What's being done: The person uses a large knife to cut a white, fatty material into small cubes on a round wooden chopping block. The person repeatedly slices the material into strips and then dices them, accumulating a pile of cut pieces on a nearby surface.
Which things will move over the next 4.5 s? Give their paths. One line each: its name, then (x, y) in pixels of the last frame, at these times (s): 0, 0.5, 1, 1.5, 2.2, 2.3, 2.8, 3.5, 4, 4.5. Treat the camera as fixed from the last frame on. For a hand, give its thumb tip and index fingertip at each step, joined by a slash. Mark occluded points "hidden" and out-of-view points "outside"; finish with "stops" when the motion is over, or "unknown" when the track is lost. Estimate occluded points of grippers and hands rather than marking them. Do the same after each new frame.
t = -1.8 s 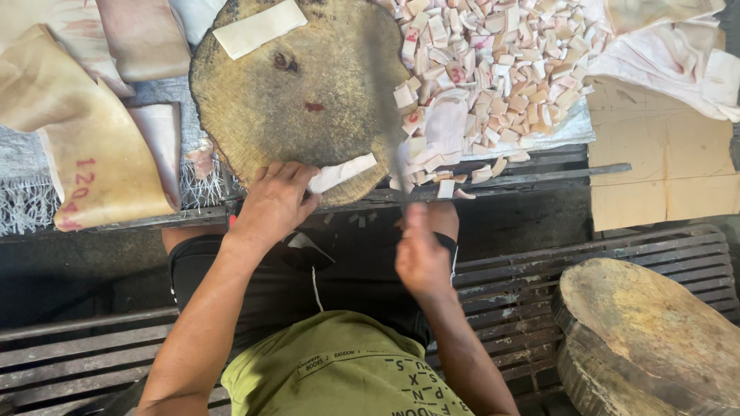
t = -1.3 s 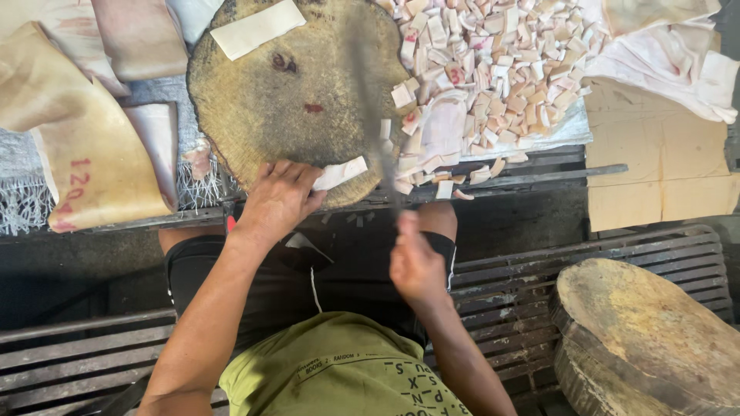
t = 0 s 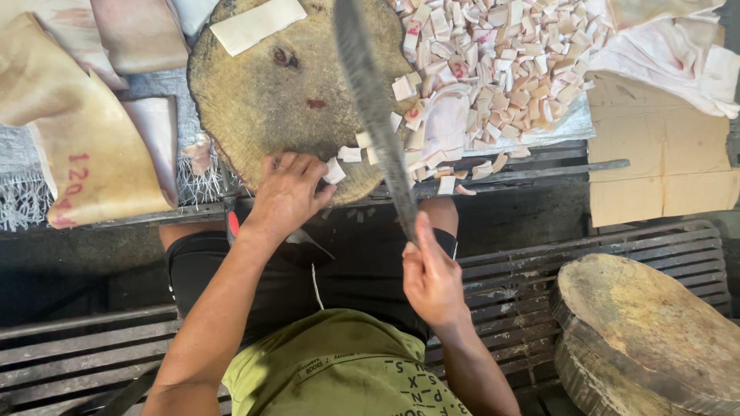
large knife: (382, 133) (373, 138) (399, 110) (401, 118) (404, 141) (402, 142) (363, 152) (411, 116) (426, 118) (422, 119)
long pork skin strip: (258, 24) (258, 24) (259, 23) (293, 64) (342, 159) (338, 165) (326, 174) stops
left hand: (331, 187)/(322, 171) (323, 186)/(318, 165) (256, 29)/outside (289, 92)/(285, 62) (315, 178)/(329, 154) (313, 182)/(328, 156) (298, 204)/(304, 184) (299, 203)/(309, 183) (301, 197)/(317, 178) (306, 194)/(320, 176)
right hand: (412, 251)/(425, 216) (404, 243)/(415, 205) (419, 194)/(428, 159) (418, 202)/(425, 167) (415, 232)/(426, 196) (414, 234)/(426, 198) (397, 243)/(399, 203) (426, 241)/(444, 208) (428, 240)/(448, 212) (430, 248)/(447, 217)

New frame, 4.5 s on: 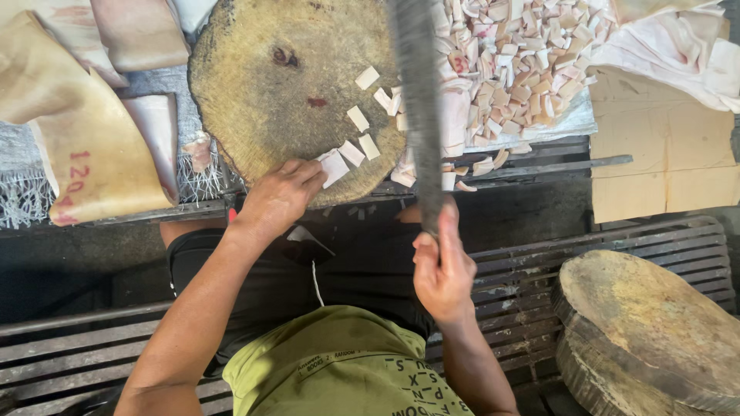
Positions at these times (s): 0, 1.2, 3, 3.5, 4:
large knife: (422, 116) (341, 187) (512, 129) (477, 121) (365, 134)
white pork skin slab: (453, 118) (453, 118) (483, 87) (355, 62) (315, 142)
left hand: (306, 191)/(320, 173) (321, 208)/(323, 201) (496, 43)/(500, 45) (356, 77)/(341, 58) (310, 161)/(292, 131)
right hand: (430, 245)/(447, 213) (404, 255)/(397, 223) (478, 189)/(502, 169) (452, 202)/(474, 173) (404, 223)/(409, 186)

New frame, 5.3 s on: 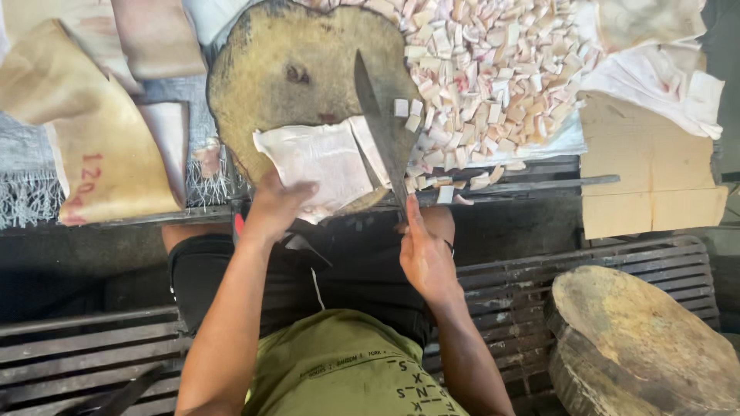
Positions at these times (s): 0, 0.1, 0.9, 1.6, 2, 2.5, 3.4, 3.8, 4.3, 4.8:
large knife: (380, 139) (389, 145) (381, 142) (388, 129) (358, 157) (393, 147) (572, 146) (380, 146) (353, 141) (357, 146)
white pork skin slab: (316, 165) (309, 166) (312, 147) (328, 169) (321, 172) (329, 183) (326, 176) (327, 175) (331, 171) (317, 175)
left hand: (312, 184)/(302, 161) (304, 185)/(295, 160) (318, 177)/(311, 147) (324, 190)/(301, 159) (325, 190)/(309, 159) (311, 195)/(317, 162) (313, 164)/(307, 148) (328, 156)/(322, 136) (294, 160)/(290, 148) (294, 153)/(293, 143)
right hand: (411, 239)/(415, 200) (415, 234)/(421, 196) (407, 228)/(413, 193) (412, 238)/(427, 203) (386, 254)/(392, 208) (408, 236)/(419, 200) (440, 255)/(474, 237) (402, 242)/(411, 204) (395, 247)/(404, 211) (392, 252)/(396, 213)

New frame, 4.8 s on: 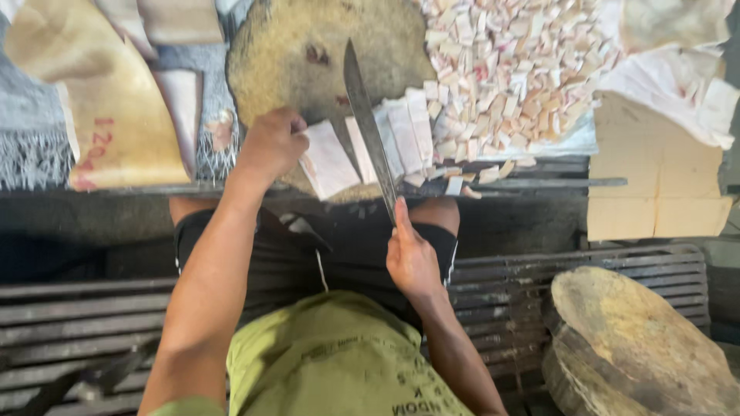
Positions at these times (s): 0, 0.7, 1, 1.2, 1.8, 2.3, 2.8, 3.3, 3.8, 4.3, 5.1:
large knife: (369, 133) (345, 164) (403, 159) (464, 155) (465, 170) (450, 166) (440, 160) (416, 155) (522, 116) (511, 123) (373, 156)
bunch of pork skin strips: hidden (385, 146) (368, 151) (390, 144) (396, 148) (377, 141) (299, 33) stops
pink-streaked pork skin strip: hidden hidden (335, 179) (350, 175) (342, 167) (342, 167) (342, 167) (346, 159) (357, 163) stops
left hand: (305, 135)/(304, 125) (293, 165)/(307, 136) (315, 178)/(354, 122) (332, 181)/(398, 124) (343, 176)/(423, 147) (353, 172)/(383, 161) (315, 68)/(317, 14) (337, 176)/(338, 154) (326, 189)/(333, 154) (325, 175)/(338, 165) (323, 172)/(343, 164)
right hand: (396, 241)/(403, 202) (378, 247)/(382, 204) (407, 243)/(423, 207) (440, 239)/(463, 208) (439, 241)/(463, 217) (431, 241)/(452, 213) (425, 237)/(443, 208) (411, 234)/(427, 200) (442, 241)/(470, 218) (447, 244)/(477, 219) (404, 246)/(410, 214)

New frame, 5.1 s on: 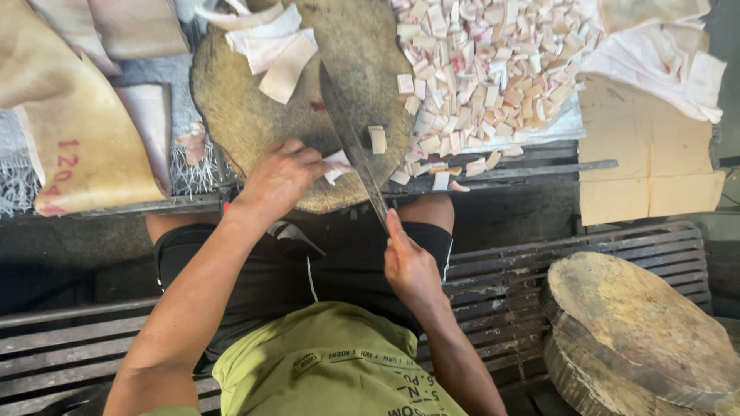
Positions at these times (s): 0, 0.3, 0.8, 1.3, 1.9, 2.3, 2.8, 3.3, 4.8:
large knife: (355, 156) (469, 114) (382, 149) (414, 113) (401, 129) (361, 153) (352, 150) (365, 140) (336, 184)
pale pork skin strip: (288, 66) (288, 66) (288, 66) (298, 65) (341, 165) (336, 170) (333, 169) (336, 169) hidden
left hand: (306, 176)/(325, 166) (309, 178)/(320, 173) (280, 124)/(278, 113) (298, 89)/(281, 61) (315, 190)/(327, 172) (304, 191)/(314, 176) (306, 189)/(318, 174) (310, 189)/(322, 175) (256, 123)/(260, 108)
right hand: (394, 245)/(398, 213) (416, 253)/(434, 225) (409, 255)/(418, 219) (423, 203)/(434, 171) (416, 231)/(431, 197) (402, 243)/(407, 211) (397, 244)/(401, 210) (400, 245)/(412, 215) (399, 263)/(399, 229)

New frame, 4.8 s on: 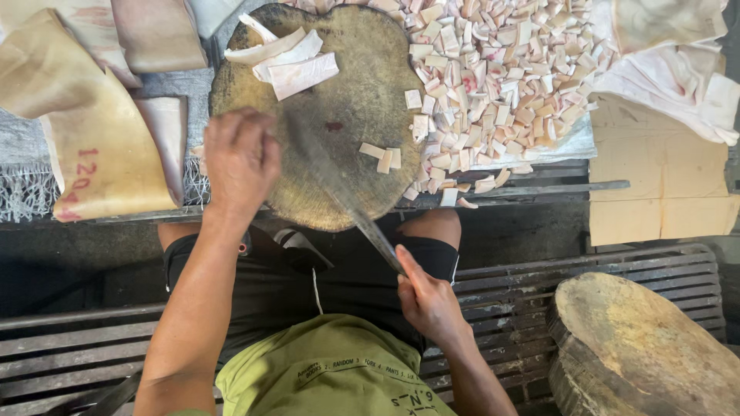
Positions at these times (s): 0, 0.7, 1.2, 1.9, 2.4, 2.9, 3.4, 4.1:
large knife: (345, 196) (439, 134) (426, 145) (521, 136) (494, 133) (488, 136) (466, 140) (350, 191)
pinkish pork skin strip: (303, 75) (311, 72) (356, 139) (350, 186) (352, 187) (351, 185) (349, 187) hidden
left hand: (268, 136)/(273, 121) (301, 88)/(284, 55) (349, 137)/(351, 127) (319, 180)/(320, 169) (327, 179)/(328, 167) (333, 178)/(332, 171) (333, 179)/(331, 173) (283, 122)/(281, 104)
right hand: (404, 278)/(406, 244) (434, 220)/(448, 189) (421, 232)/(435, 200) (441, 258)/(472, 238) (435, 263)/(460, 235) (432, 261)/(456, 236) (427, 268)/(447, 241) (410, 268)/(415, 235)

